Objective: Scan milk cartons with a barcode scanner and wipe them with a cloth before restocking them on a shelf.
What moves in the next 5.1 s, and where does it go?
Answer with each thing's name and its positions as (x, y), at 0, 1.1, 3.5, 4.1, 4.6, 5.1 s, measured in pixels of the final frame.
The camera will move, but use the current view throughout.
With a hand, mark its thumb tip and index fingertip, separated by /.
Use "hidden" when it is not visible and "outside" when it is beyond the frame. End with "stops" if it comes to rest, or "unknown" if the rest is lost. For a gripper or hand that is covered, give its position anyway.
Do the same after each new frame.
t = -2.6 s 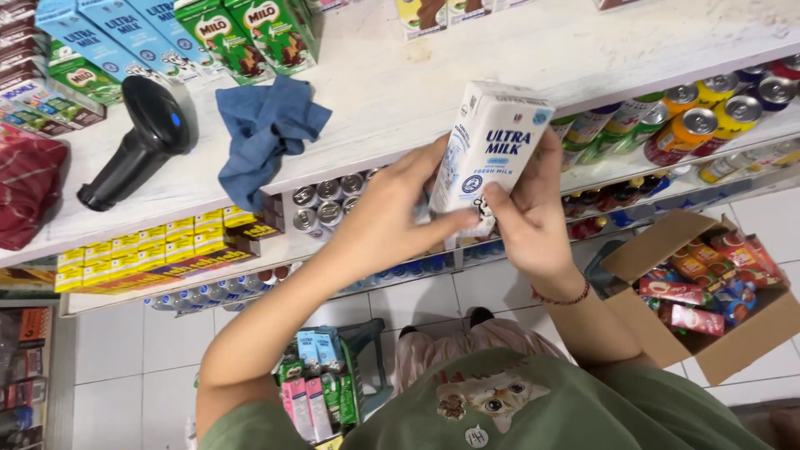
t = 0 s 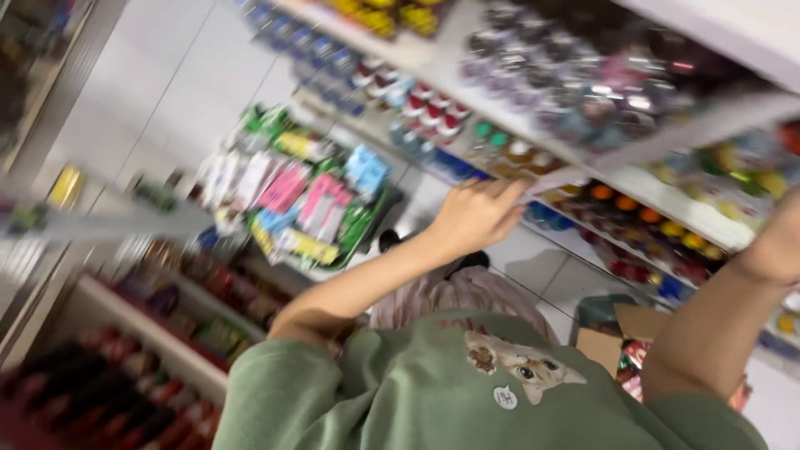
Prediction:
white and brown Ultra Milk carton: hidden (306, 177) (643, 182) (618, 194) (591, 230) outside
black barcode scanner: hidden hidden (508, 127) (490, 19) outside outside
left hand: (520, 209)/(527, 179) (291, 191)/(295, 194) (457, 171)/(467, 138) (448, 86)/(449, 22) outside (781, 300)/outside
right hand: (781, 164)/(775, 167) (317, 174)/(325, 161) (624, 197)/(655, 169) (631, 204)/(621, 175) (602, 251)/(597, 216) outside

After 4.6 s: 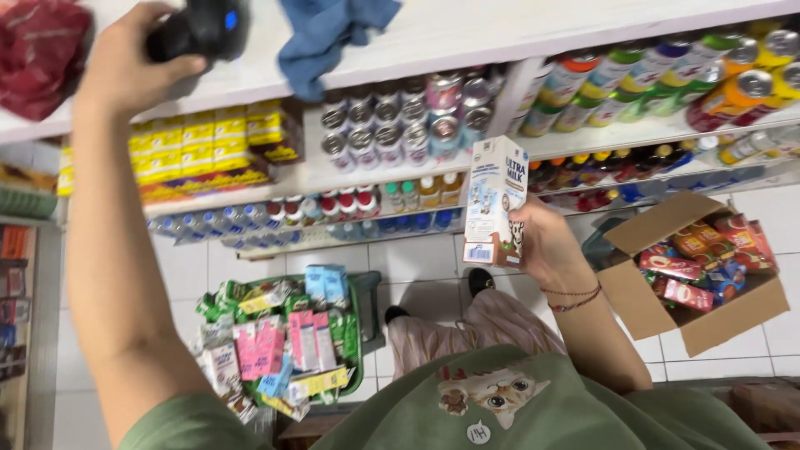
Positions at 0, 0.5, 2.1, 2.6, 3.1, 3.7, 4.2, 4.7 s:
white and brown Ultra Milk carton: (496, 202) (660, 85) outside outside hidden hidden hidden hidden
black barcode scanner: (202, 30) (143, 31) (143, 31) (143, 31) hidden hidden hidden hidden
pink Ultra Milk carton: (269, 346) (269, 346) (269, 346) (269, 346) (269, 346) (261, 355) (230, 349) (230, 349)
pink Ultra Milk carton: (302, 340) (302, 340) (302, 340) (302, 340) (302, 340) (285, 347) (286, 335) (280, 329)
small light blue milk carton: (276, 378) (276, 378) (276, 378) (276, 378) (276, 378) (263, 384) (254, 377) (254, 377)
left hand: (198, 70)/(172, 20) (620, 159)/(613, 66) outside unknown
right hand: (514, 210)/(493, 190) (629, 130)/(686, 47) outside outside (503, 113)/(518, 82) (302, 329)/(281, 323) (314, 335)/(297, 321) (314, 340)/(291, 334)

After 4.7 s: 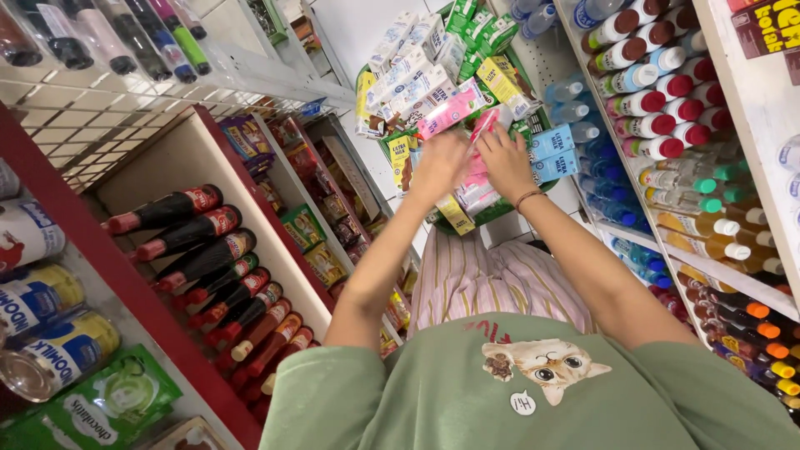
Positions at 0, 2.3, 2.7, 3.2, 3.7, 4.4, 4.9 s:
pink Ultra Milk carton: (482, 127) (569, 188) stops
left hand: (465, 159)/(465, 140) outside outside/(742, 422) unknown
right hand: (482, 170)/(478, 140) outside outside outside outside outside unknown

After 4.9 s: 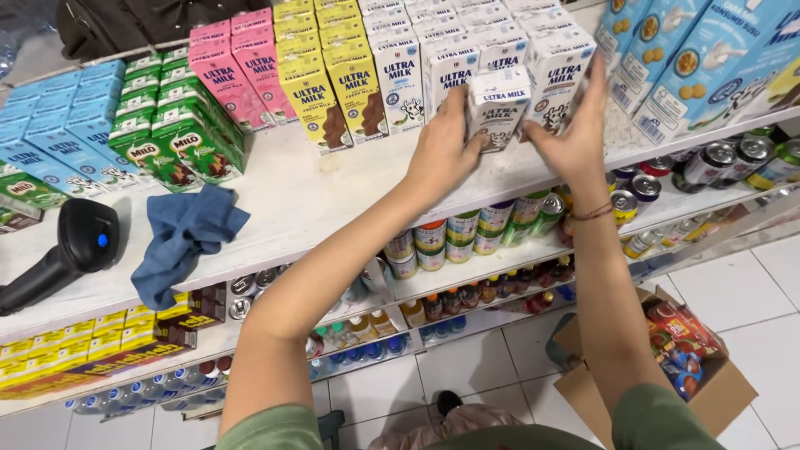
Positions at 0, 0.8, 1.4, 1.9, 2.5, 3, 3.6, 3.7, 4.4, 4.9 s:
white and brown Ultra Milk carton: (499, 110) (507, 98) (515, 100) hidden hidden hidden hidden hidden hidden hidden
white Ultra Milk carton with blue label: hidden hidden hidden hidden outside outside outside outside (249, 432) hidden
blue cloth: (188, 238) (188, 238) (188, 238) hidden hidden hidden hidden hidden (184, 243) (202, 412)
left hand: (483, 135)/(465, 90) (490, 125)/(488, 57) (492, 133)/(499, 60) (353, 378)/(346, 357) outside outside outside outside (258, 238)/(228, 187) (287, 415)/(273, 341)
right hand: (524, 118)/(602, 50) (521, 121)/(556, 73) (510, 137)/(575, 74) (428, 258)/(447, 236) outside outside outside outside (283, 387)/(261, 374) (359, 347)/(347, 325)

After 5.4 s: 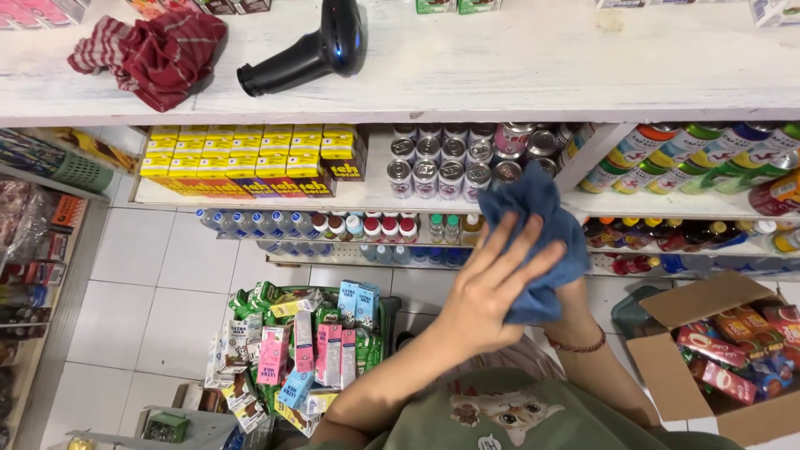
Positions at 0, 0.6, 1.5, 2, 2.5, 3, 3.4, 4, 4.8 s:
white Ultra Milk carton with blue label: hidden (607, 264) (772, 201) (671, 227) (723, 189) (638, 270) (651, 269) (682, 211) (568, 182)
blue cloth: (535, 244) (542, 227) (624, 280) (748, 208) (712, 244) (698, 225) (711, 231) (601, 288) (509, 263)
left hand: (527, 303)/(555, 245) (534, 264)/(521, 213) (620, 300)/(613, 285) (706, 248)/(672, 194) (692, 306)/(709, 253) (629, 262)/(606, 195) (661, 231)/(649, 206) (586, 296)/(576, 271) (533, 315)/(521, 266)
right hand: (566, 235)/(534, 203) (617, 246)/(587, 203) (790, 199)/(753, 168) (660, 231)/(630, 207) (733, 200)/(672, 187) (635, 248)/(601, 226) (655, 226)/(613, 217) (717, 175)/(649, 174) (614, 191)/(560, 168)

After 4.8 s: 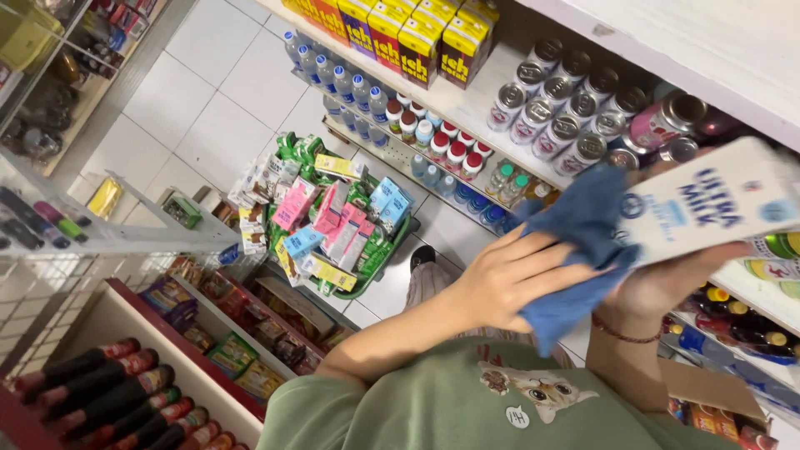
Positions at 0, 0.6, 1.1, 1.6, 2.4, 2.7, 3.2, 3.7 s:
white Ultra Milk carton with blue label: (700, 204) (630, 184) (627, 178) (614, 169) hidden hidden (564, 238) (641, 181)
blue cloth: (578, 250) (478, 181) outside outside stops
red striped cloth: outside outside outside outside (630, 145) (605, 150) (628, 121) (571, 232)
left hand: (555, 313)/(579, 261) (487, 204)/(495, 195) outside outside (588, 233)/(623, 150) (548, 229)/(582, 179) (585, 165)/(604, 104) (549, 288)/(561, 216)
right hand: (739, 244)/(695, 184) (552, 181)/(647, 140) (603, 188)/(626, 147) (599, 181)/(612, 135) (615, 224)/(604, 188) (607, 204)/(592, 166) (627, 210)/(614, 171) (654, 195)/(660, 164)

